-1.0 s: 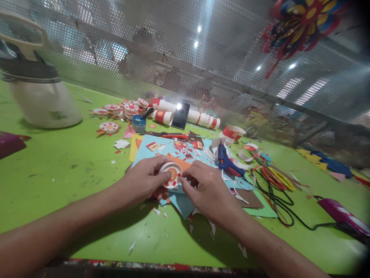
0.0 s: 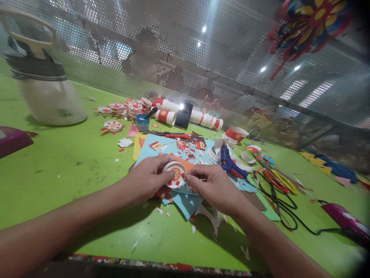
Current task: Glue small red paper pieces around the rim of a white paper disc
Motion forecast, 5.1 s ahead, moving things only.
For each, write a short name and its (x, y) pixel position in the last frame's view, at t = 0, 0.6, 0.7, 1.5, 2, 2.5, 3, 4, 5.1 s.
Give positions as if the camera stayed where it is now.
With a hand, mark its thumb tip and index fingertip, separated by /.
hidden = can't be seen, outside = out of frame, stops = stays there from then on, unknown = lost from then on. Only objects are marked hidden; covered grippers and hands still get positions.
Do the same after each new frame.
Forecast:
white paper disc with red and gold decoration: (175, 175) (176, 176) (176, 176) (175, 175) (175, 174) (176, 172) (176, 171) (176, 174) (170, 159)
left hand: (182, 173)/(181, 171) (182, 173)/(182, 173) (183, 173)/(182, 174) (183, 173)/(182, 171) (182, 172)/(181, 170) (179, 172)/(178, 166) (177, 172)/(177, 162) (179, 174)/(179, 166) (173, 161)/(169, 158)
right hand: (186, 176)/(188, 190) (186, 177)/(189, 192) (186, 177)/(189, 191) (188, 179)/(184, 186) (190, 178)/(186, 185) (194, 171)/(190, 178) (190, 170)/(187, 178) (184, 173)/(186, 184) (189, 171)/(195, 180)

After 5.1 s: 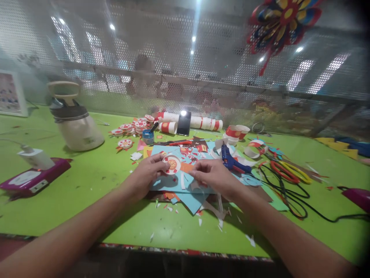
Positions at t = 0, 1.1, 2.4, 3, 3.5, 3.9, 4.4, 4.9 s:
blue hot glue gun: (229, 160) (229, 160) hidden (212, 164) (210, 167) (207, 169) stops
white paper offcut with curved edges: hidden hidden hidden (222, 185) (220, 187) (218, 189) (216, 189) (214, 188)
left hand: (174, 166)/(171, 164) (167, 162)/(165, 160) (170, 163)/(170, 160) (172, 164)/(171, 162) (175, 165)/(173, 162) stops
right hand: (188, 173)/(195, 179) (240, 158)/(236, 153) unknown

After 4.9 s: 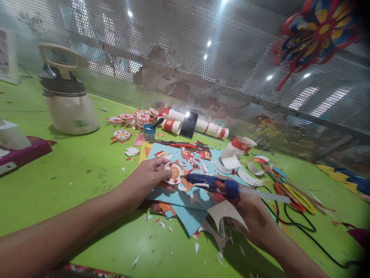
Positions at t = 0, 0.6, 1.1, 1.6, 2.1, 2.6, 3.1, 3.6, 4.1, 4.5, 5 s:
blue hot glue gun: (218, 185) (218, 186) (217, 186) (217, 186) (215, 190) (218, 191) (219, 190) (217, 190) (213, 194) (214, 199) (246, 165)
white paper offcut with curved edges: (225, 212) (225, 212) (224, 212) (223, 213) (221, 217) (223, 224) (226, 225) (225, 218) (220, 224) (219, 235) hidden
right hand: (216, 195)/(202, 198) (218, 195)/(205, 207) (219, 193)/(206, 204) (216, 195)/(208, 199) (213, 196)/(203, 190) (219, 197)/(211, 187) (214, 196)/(210, 191) (216, 195)/(207, 190) (212, 199)/(207, 196) (218, 200)/(209, 192) (243, 167)/(243, 158)

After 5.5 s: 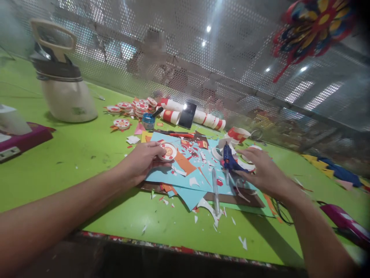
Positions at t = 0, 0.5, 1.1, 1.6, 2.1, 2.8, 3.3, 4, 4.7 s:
white paper disc with red and gold decoration: (168, 152) (166, 151) (164, 149) (176, 163) stops
left hand: (167, 153)/(165, 152) (167, 154)/(164, 150) (166, 152)/(164, 148) (179, 162)/(174, 163) (178, 164)/(174, 161) (178, 162)/(176, 159) (183, 161)/(181, 158) stops
right hand: (234, 167)/(232, 154) (176, 172)/(175, 178) (182, 166)/(177, 172) (194, 163)/(186, 162) (188, 170)/(180, 169) (185, 171)/(187, 175) (181, 169)/(187, 181) (183, 171)/(186, 182) (183, 171)/(187, 183)

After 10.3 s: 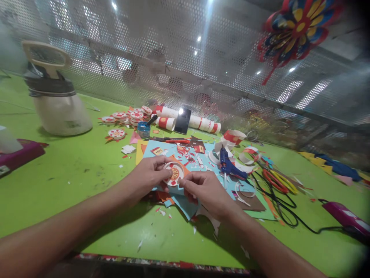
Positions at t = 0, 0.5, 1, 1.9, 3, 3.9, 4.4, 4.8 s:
white paper disc with red and gold decoration: (174, 174) (174, 173) (173, 172) (171, 171) (167, 178) stops
left hand: (181, 174)/(179, 170) (181, 174)/(179, 170) (177, 172)/(177, 168) (179, 176)/(172, 165) (174, 184)/(176, 175) stops
right hand: (178, 180)/(183, 192) (178, 183)/(183, 193) (180, 180)/(182, 191) (181, 179)/(180, 190) (178, 183)/(181, 194) (177, 184)/(177, 197) (176, 184)/(174, 192) (174, 185)/(174, 194)

